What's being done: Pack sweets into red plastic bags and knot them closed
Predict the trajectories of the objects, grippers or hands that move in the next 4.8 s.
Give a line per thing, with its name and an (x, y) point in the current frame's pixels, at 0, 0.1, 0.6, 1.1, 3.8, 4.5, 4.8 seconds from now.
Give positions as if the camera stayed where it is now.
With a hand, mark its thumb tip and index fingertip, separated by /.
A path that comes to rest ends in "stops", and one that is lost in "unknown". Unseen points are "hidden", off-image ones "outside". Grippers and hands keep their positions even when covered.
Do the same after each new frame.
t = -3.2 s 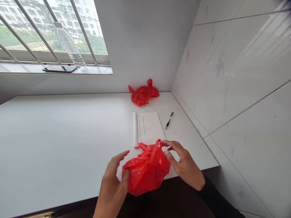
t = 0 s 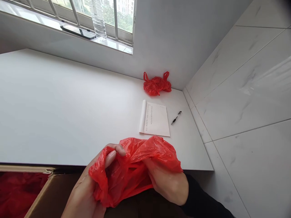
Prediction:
red plastic bag of sweets: (134, 170) (134, 167) (135, 161) (140, 157) (172, 177) (147, 162) (145, 163)
left hand: (116, 152)/(120, 153) (115, 152)/(119, 149) (118, 143)/(122, 142) (123, 145)/(127, 141) unknown

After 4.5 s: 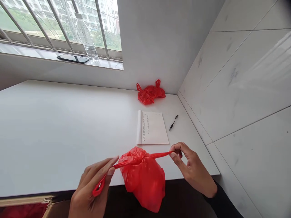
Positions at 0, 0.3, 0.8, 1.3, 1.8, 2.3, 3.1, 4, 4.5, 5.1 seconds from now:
red plastic bag of sweets: (144, 177) (144, 179) (142, 181) (129, 181) (128, 164) (126, 159) (116, 189) hidden hidden hidden
left hand: (119, 169)/(122, 157) (128, 161)/(123, 147) (136, 160)/(135, 147) (98, 154)/(116, 151) (97, 146)/(112, 147) (129, 155)/(126, 142) (108, 179)/(108, 167) unknown
right hand: (170, 153)/(170, 157) (152, 157)/(149, 150) (142, 165)/(138, 150) (154, 154)/(149, 147) (148, 149)/(149, 160) (131, 161)/(128, 150) (132, 212)/(123, 197) (142, 174)/(139, 170) (142, 159)/(136, 158) (147, 154)/(141, 151)

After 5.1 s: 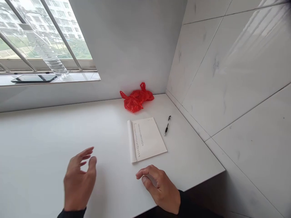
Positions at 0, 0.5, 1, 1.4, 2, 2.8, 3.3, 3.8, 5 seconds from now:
red plastic bag of sweets: (133, 104) (133, 104) (129, 111) (130, 163) (131, 193) (132, 193) (132, 197) (130, 200) (133, 208)
left hand: (94, 157)/(93, 150) (115, 136)/(113, 131) (102, 148)/(100, 144) (118, 169)/(122, 160) (122, 198)/(116, 186) (123, 197)/(118, 190) (122, 198)/(117, 190) (116, 198)/(111, 181) (103, 217)/(106, 206)
right hand: (145, 179)/(137, 178) (144, 117)/(142, 112) (137, 112)/(135, 113) (149, 193)/(136, 188) unknown

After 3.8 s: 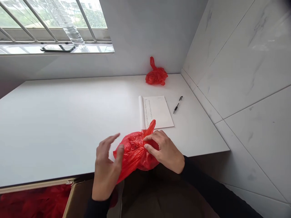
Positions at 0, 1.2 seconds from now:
left hand: (126, 146)/(122, 136) (117, 153)/(119, 148)
right hand: (146, 147)/(144, 144) (160, 141)/(159, 144)

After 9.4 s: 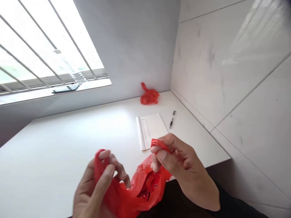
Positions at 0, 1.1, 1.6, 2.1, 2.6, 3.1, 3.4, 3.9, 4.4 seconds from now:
red plastic bag of sweets: (139, 191) (121, 188) (139, 185) (141, 184) (128, 182) (138, 184) (141, 183) (140, 171) (143, 169)
left hand: (115, 165)/(109, 158) (66, 159)/(82, 140) (144, 160)/(138, 172) (137, 158)/(135, 170) (124, 152)/(130, 152) (121, 170)/(135, 160) (128, 174)/(132, 154) (137, 179)/(133, 160) (142, 178)/(142, 159)
right hand: (156, 153)/(150, 155) (143, 136)/(140, 141) (131, 161)/(121, 176) (140, 155)/(122, 141) (143, 171)/(133, 174) (137, 160)/(128, 156) (141, 154)/(139, 160) (156, 156)/(151, 153) (150, 171)/(143, 168)

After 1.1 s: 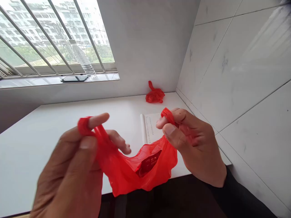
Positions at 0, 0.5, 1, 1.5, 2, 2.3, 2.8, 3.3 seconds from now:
red plastic bag of sweets: (141, 168) (152, 170) (152, 171) (139, 169) (144, 173) (147, 172) (144, 163) (145, 162)
left hand: (93, 137)/(103, 123) (155, 150)/(148, 161) (148, 148)/(145, 158) (135, 141)/(139, 143) (128, 159)/(144, 151) (134, 164)/(141, 145) (140, 170)/(138, 152) (143, 170)/(144, 153)
right hand: (161, 126)/(158, 130) (147, 147)/(138, 159) (151, 145)/(137, 130) (152, 161)/(144, 162) (144, 151)/(135, 147) (147, 147)/(146, 152) (160, 151)/(155, 148) (152, 164)/(146, 162)

